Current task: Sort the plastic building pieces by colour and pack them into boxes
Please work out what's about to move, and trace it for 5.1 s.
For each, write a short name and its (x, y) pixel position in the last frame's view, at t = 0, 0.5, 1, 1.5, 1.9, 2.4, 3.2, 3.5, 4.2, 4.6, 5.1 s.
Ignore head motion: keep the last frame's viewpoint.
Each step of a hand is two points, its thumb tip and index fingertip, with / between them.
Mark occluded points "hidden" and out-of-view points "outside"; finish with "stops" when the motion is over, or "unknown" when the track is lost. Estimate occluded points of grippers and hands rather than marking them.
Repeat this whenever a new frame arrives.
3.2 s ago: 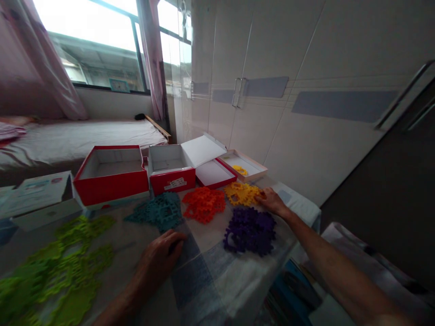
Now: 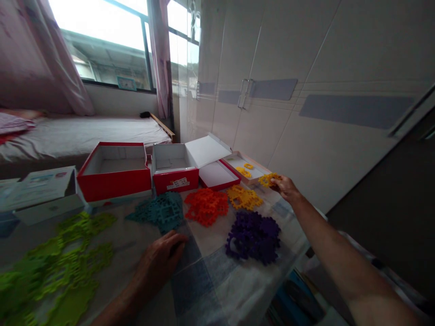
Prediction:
yellow plastic piece: (268, 180) (255, 175) (255, 175) (255, 175) (255, 175) (255, 175) (255, 175) hidden hidden hidden hidden
yellow plastic piece: hidden hidden (254, 199) (265, 195) (253, 195) (250, 193) (267, 191) (269, 180) (252, 175) stops
right hand: (268, 179)/(270, 177) (252, 189)/(252, 189) (255, 197)/(252, 189) (265, 199)/(262, 190) (255, 200)/(249, 191) (258, 199)/(245, 191) (270, 194)/(269, 191) (267, 180)/(267, 179) (247, 193)/(249, 194) (244, 187)/(243, 188) (248, 188)/(249, 188)

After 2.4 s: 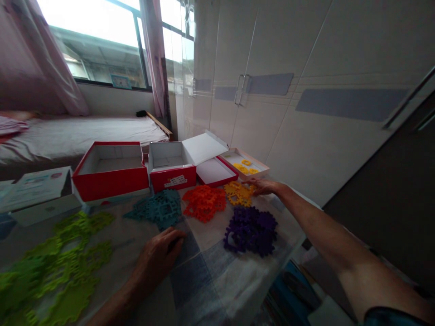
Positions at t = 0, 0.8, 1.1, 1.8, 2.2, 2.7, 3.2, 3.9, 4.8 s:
yellow plastic piece: (247, 188) (264, 186) (266, 175) (249, 171) (249, 171) (249, 171) hidden hidden hidden
yellow plastic piece: hidden hidden hidden (239, 190) (236, 186) (244, 185) (252, 162) (242, 164) (242, 164)
right hand: (255, 195)/(243, 187) (267, 189)/(267, 186) (264, 175)/(264, 174) (245, 189)/(246, 190) (242, 183)/(241, 184) (246, 184)/(247, 184) (254, 162)/(251, 164) (246, 199)/(247, 199) (247, 199)/(253, 201)

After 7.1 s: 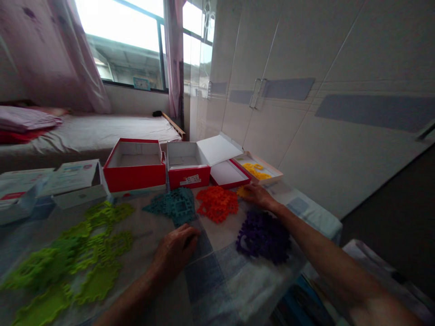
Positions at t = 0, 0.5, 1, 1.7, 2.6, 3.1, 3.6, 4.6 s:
yellow plastic piece: (241, 192) (251, 192) (261, 191) (262, 176) hidden hidden hidden hidden
orange plastic piece: hidden hidden hidden (223, 193) (225, 185) (233, 170) (224, 176) (224, 175)

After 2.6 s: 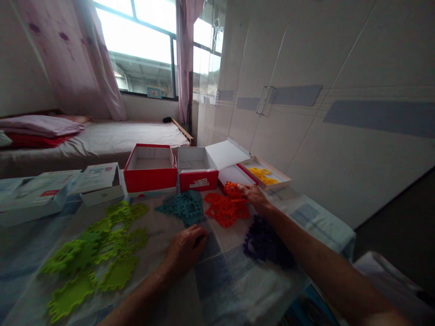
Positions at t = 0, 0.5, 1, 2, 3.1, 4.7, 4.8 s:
orange plastic piece: (233, 189) (241, 175) (231, 180) (232, 179) (232, 181) (237, 179) (239, 177)
right hand: (237, 185)/(231, 190) (245, 173)/(243, 171) (248, 184)/(246, 177) (231, 184)/(228, 173) (232, 187)/(230, 180) (237, 176)/(235, 176) (239, 176)/(235, 176)

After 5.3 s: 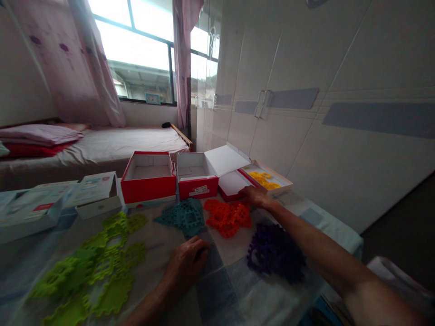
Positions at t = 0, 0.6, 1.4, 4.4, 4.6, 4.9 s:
pink box lid: (235, 184) (240, 179) hidden hidden (266, 172) (267, 172)
right hand: (243, 198)/(240, 195) (246, 186)/(242, 180) unknown

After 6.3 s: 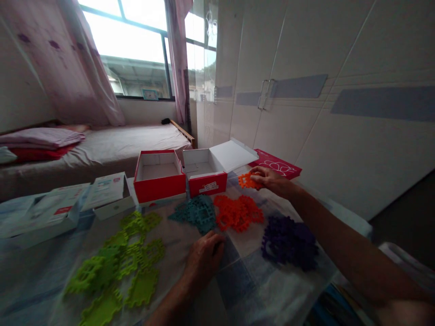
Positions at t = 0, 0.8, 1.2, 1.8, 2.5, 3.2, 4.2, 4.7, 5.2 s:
red shoebox with hinged lid: (205, 173) (204, 173) (226, 171) (245, 172) stops
orange plastic piece: (247, 181) hidden hidden hidden (242, 202) (246, 195) (244, 170) hidden hidden
orange plastic piece: hidden hidden hidden hidden hidden hidden (247, 212) (245, 208) (252, 176)
right hand: (249, 177)/(248, 176) (221, 182)/(218, 178) (253, 176)/(247, 174) (272, 179)/(262, 174) (239, 207)/(242, 203) (249, 194)/(249, 192) (257, 222)/(257, 217) (249, 210)/(250, 207) (253, 173)/(251, 166)

